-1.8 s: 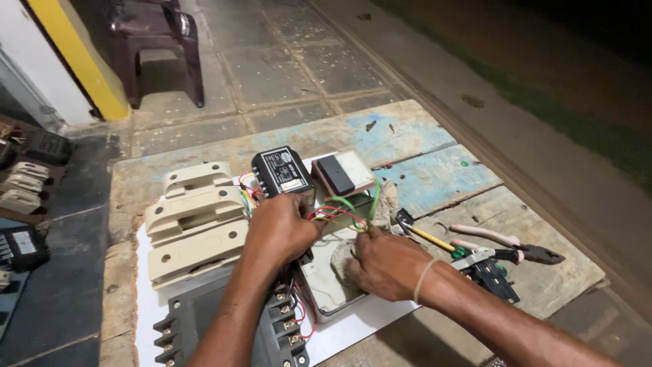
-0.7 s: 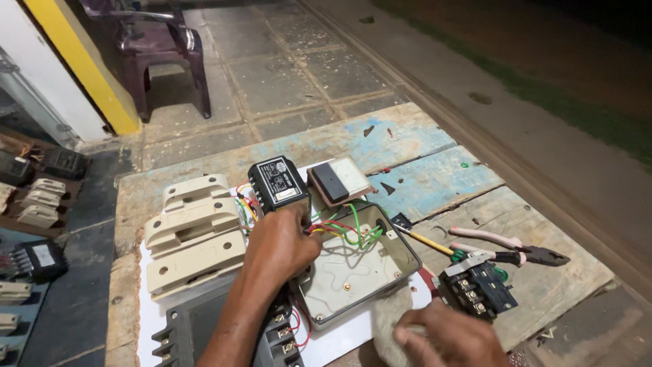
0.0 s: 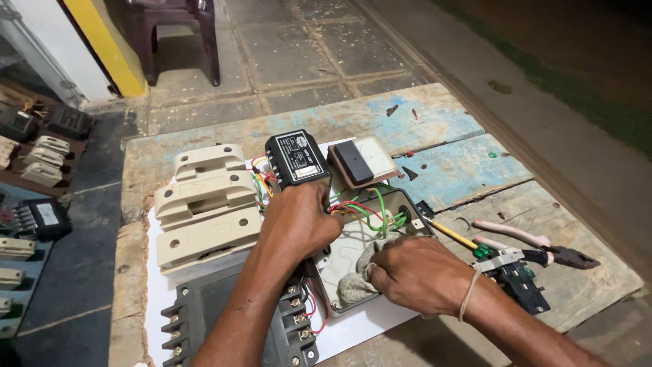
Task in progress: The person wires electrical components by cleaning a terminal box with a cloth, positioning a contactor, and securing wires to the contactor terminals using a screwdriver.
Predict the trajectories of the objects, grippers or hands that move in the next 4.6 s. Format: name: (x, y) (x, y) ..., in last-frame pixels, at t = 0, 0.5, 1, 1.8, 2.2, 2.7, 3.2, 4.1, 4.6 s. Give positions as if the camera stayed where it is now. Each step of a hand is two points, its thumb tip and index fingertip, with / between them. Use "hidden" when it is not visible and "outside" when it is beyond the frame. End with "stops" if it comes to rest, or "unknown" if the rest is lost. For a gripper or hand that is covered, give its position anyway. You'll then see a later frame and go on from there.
grey cleaning cloth: (362, 275) (528, 240) (411, 304) (402, 319) (397, 305) (380, 318) (390, 320) (397, 335) (397, 335)
black contactor: (517, 282) (517, 282) (517, 282) (517, 282) (521, 252) (545, 232) (556, 202) (518, 206) (424, 225)
bunch of coloured wires: (357, 212) (364, 214) (385, 206) (385, 206) (385, 206) (385, 206) (385, 206) (390, 213) (375, 197)
left hand: (329, 217)/(321, 206) (336, 219)/(326, 205) (374, 228)/(357, 195) (377, 334)/(387, 317) (412, 317)/(416, 311) (391, 333)/(395, 329) (414, 333)/(405, 312) (357, 219)/(365, 199) (367, 202)/(366, 190)
right hand: (371, 272)/(392, 281) (544, 249)/(531, 232) (374, 347)/(368, 333) (497, 326)/(499, 228) (483, 308)/(472, 232) (498, 295)/(496, 206) (486, 266)/(491, 177) (458, 269)/(458, 181) (423, 278)/(392, 199)

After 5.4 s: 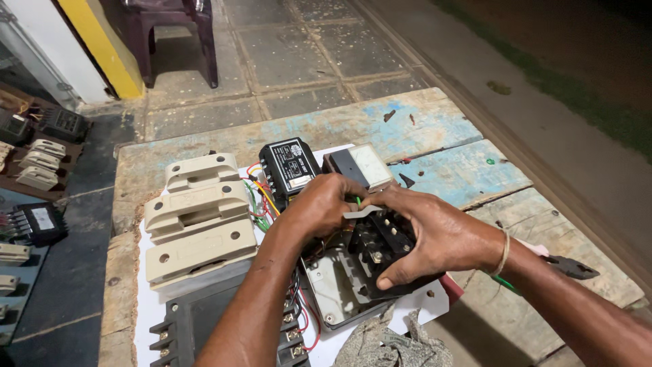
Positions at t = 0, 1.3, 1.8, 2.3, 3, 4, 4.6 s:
black contactor: (385, 255) (367, 267) stops
left hand: (360, 212)/(365, 199) (362, 220)/(361, 197) (362, 222)/(363, 198) (362, 217)/(362, 195) (345, 210)/(361, 193) (345, 213)/(363, 191) (361, 216)/(363, 193)
right hand: (382, 291)/(363, 206) (376, 307)/(348, 225) (374, 306)/(347, 224) (380, 303)/(347, 222) (381, 302)/(355, 222) (381, 301)/(354, 224) (382, 303)/(354, 218)

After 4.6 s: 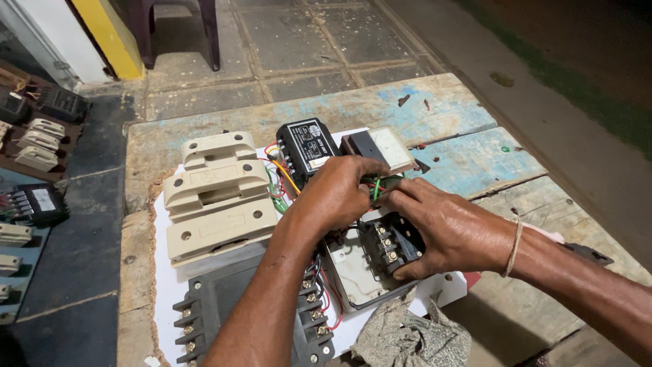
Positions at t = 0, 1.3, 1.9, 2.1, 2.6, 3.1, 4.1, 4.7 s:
black contactor: (390, 245) (401, 245) (396, 245) (402, 237) (519, 200) (497, 280) (511, 294) (511, 294)
bunch of coloured wires: (375, 190) (376, 195) (378, 199) (364, 202) (381, 207) (379, 213) stops
left hand: (382, 194)/(383, 172) (368, 232)/(372, 182) (350, 237)/(373, 198) (337, 215)/(350, 197) (354, 214)/(360, 183) (428, 300)/(446, 273) (363, 268)/(368, 270) (367, 268)/(365, 269)
right hand: (403, 279)/(375, 196) (410, 280)/(382, 193) (410, 279)/(381, 195) (419, 270)/(388, 191) (545, 218)/(517, 157) (503, 316)/(497, 237) (523, 269)/(512, 242) (504, 277)/(492, 253)

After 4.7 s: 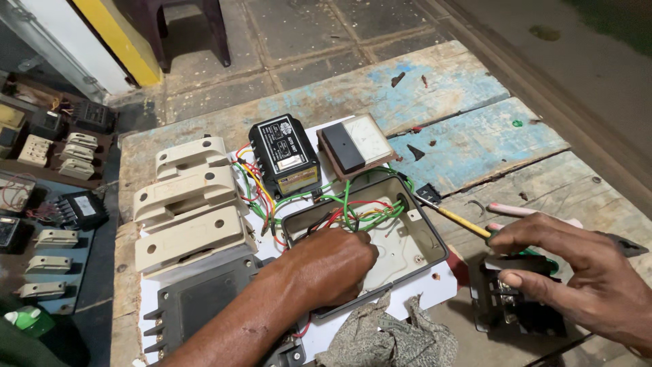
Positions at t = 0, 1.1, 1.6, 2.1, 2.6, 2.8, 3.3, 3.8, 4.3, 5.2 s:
left hand: (348, 272)/(348, 272) (350, 277)/(349, 269) (348, 273)/(354, 269) (354, 276)/(348, 269) (338, 273)/(348, 268) (339, 271)/(345, 268) (344, 276)/(347, 271) (337, 275)/(346, 269) (323, 264)/(349, 252) (346, 277)/(356, 273)
right hand: (510, 279)/(499, 251) (510, 281)/(501, 259) (510, 280)/(501, 256) (510, 279)/(501, 257) (510, 282)/(504, 261) (510, 282)/(502, 261) (511, 285)/(501, 262) (520, 309)/(518, 255) (531, 342)/(528, 251) (513, 337)/(512, 250)

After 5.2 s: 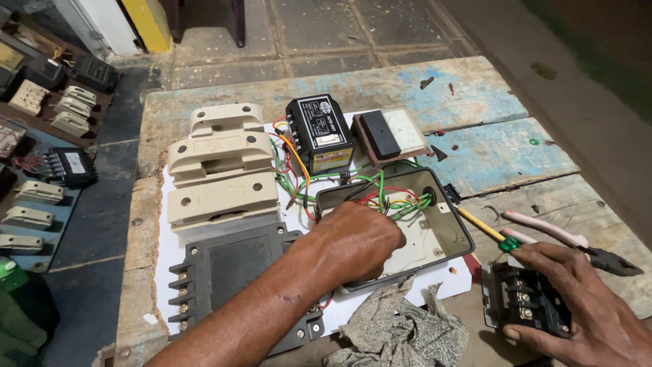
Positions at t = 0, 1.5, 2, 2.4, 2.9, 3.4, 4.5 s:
bunch of coloured wires: (385, 202) (385, 202) (385, 202) (399, 206) (399, 206) (395, 200) (394, 201)
left hand: (372, 253)/(381, 251) (366, 255)/(371, 251) (365, 247)/(380, 242) (354, 226)/(390, 216) (356, 223)/(403, 202) (371, 232)/(395, 203) (378, 236)/(395, 202)
right hand: (513, 331)/(519, 252) (511, 326)/(516, 254) (512, 328)/(519, 255) (534, 335)/(537, 257) (417, 267)/(398, 252) (394, 266)/(381, 259) (400, 258)/(388, 253)

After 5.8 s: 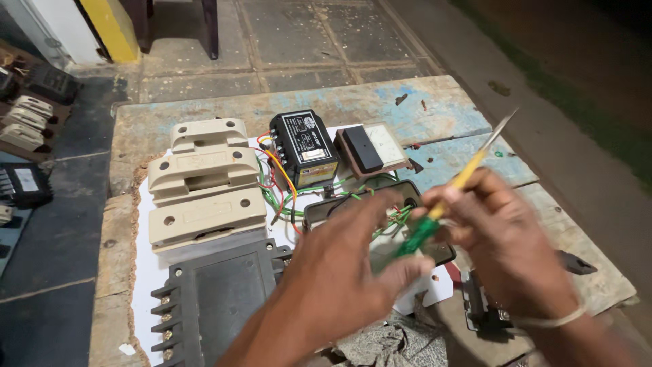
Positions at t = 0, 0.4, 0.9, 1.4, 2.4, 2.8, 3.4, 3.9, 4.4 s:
green and yellow screwdriver: (440, 208) (327, 270) (285, 281) (321, 272) (320, 277) (323, 281) (357, 276) (320, 283) (324, 269)
left hand: (404, 256)/(393, 200) (283, 303)/(301, 264) (238, 314)/(251, 272) (290, 304)/(294, 281) (283, 319)/(286, 280) (290, 308)/(294, 286) (332, 301)/(324, 293) (294, 305)/(288, 293) (297, 294)/(301, 270)
right hand: (455, 193)/(450, 196) (414, 239)/(396, 226) (429, 243)/(422, 235) (391, 265)/(381, 258) (378, 269)/(375, 269) stops

